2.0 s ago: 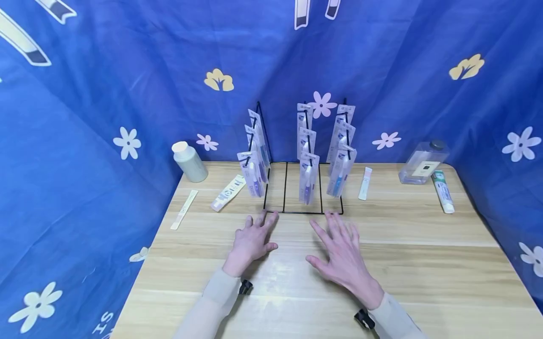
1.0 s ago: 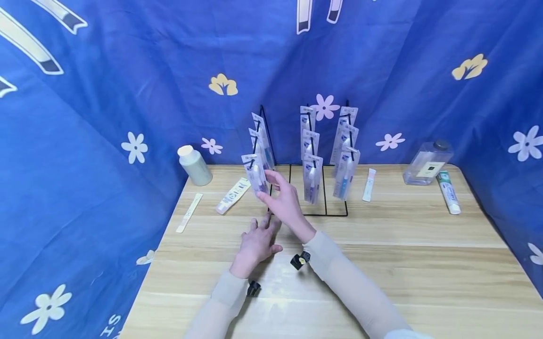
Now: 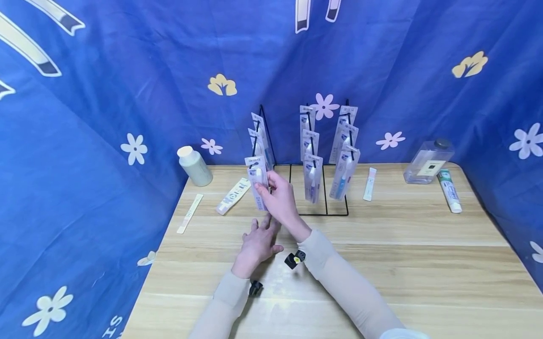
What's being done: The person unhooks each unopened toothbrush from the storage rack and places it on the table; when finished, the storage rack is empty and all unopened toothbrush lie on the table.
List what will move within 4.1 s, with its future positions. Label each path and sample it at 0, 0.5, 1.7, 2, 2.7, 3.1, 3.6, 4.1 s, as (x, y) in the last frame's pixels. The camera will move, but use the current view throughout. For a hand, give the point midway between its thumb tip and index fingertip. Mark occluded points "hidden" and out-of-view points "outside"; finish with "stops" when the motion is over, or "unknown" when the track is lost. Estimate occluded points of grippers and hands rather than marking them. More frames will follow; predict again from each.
packaged purple toothbrush: (259, 183) (265, 186) (329, 226) (342, 234) (374, 244) (378, 245) stops
right hand: (242, 182) (247, 185) (312, 222) (325, 225) (360, 225) (363, 228) stops

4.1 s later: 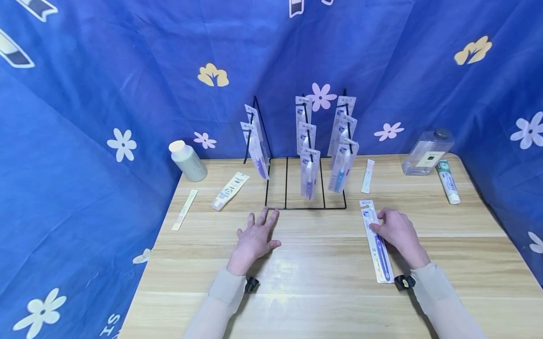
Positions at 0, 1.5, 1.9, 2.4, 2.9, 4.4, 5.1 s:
packaged purple toothbrush: (256, 151) (256, 151) (256, 151) (256, 151) (256, 151) (254, 152) (265, 163)
right hand: (362, 223) (311, 221) (282, 213) (258, 192) (247, 170) (243, 161) (251, 171)

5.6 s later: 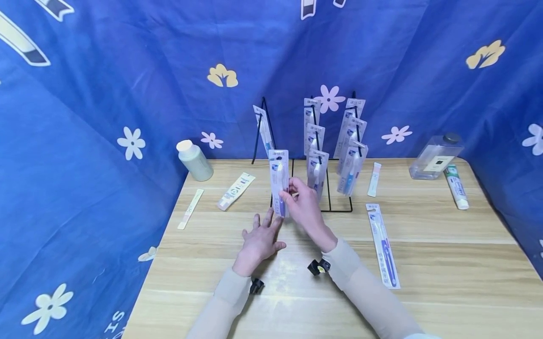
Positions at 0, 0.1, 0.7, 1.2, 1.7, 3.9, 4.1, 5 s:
packaged purple toothbrush: (279, 183) (283, 186) (299, 206) (321, 217) (351, 226) (396, 244) stops
right hand: (267, 190) (270, 194) (286, 213) (308, 224) (338, 233) (386, 237) (386, 239) (389, 233)

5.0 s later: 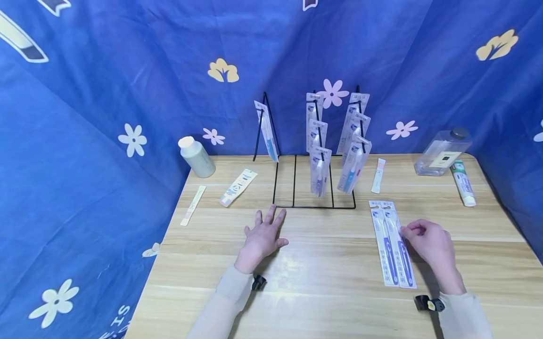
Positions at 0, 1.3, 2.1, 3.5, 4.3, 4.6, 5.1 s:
packaged blue toothbrush: (267, 132) (267, 132) (267, 132) (265, 130) (275, 136) (277, 144) (279, 160)
right hand: (393, 231) (299, 206) (261, 167) (251, 138) (261, 144) (264, 152) (266, 167)

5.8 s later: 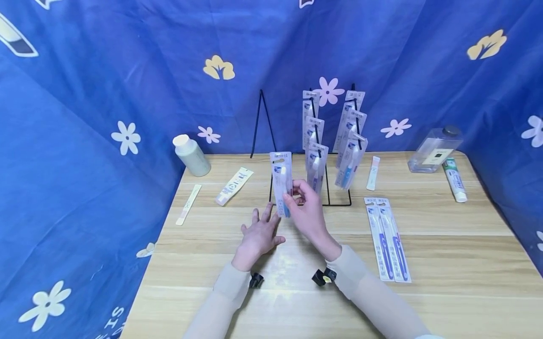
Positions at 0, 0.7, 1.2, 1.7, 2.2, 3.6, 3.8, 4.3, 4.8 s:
packaged blue toothbrush: (283, 185) (325, 210) (375, 215) (411, 222) (412, 233) (406, 239) stops
right hand: (271, 191) (315, 217) (364, 218) (402, 218) (405, 224) (397, 230) (397, 231) (400, 226) (364, 211)

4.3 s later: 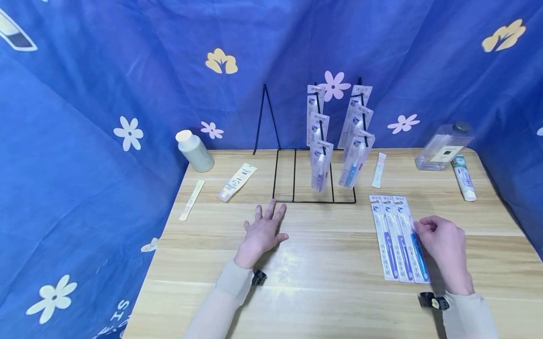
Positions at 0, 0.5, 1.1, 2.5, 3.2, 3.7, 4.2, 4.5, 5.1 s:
packaged purple toothbrush: (321, 167) (321, 167) (321, 167) (324, 164) (339, 172) (355, 189) (383, 198) (401, 204) (436, 229)
right hand: (406, 225) (369, 210) (322, 191) (306, 176) (320, 185) (339, 202) (368, 211) (393, 210) (429, 229)

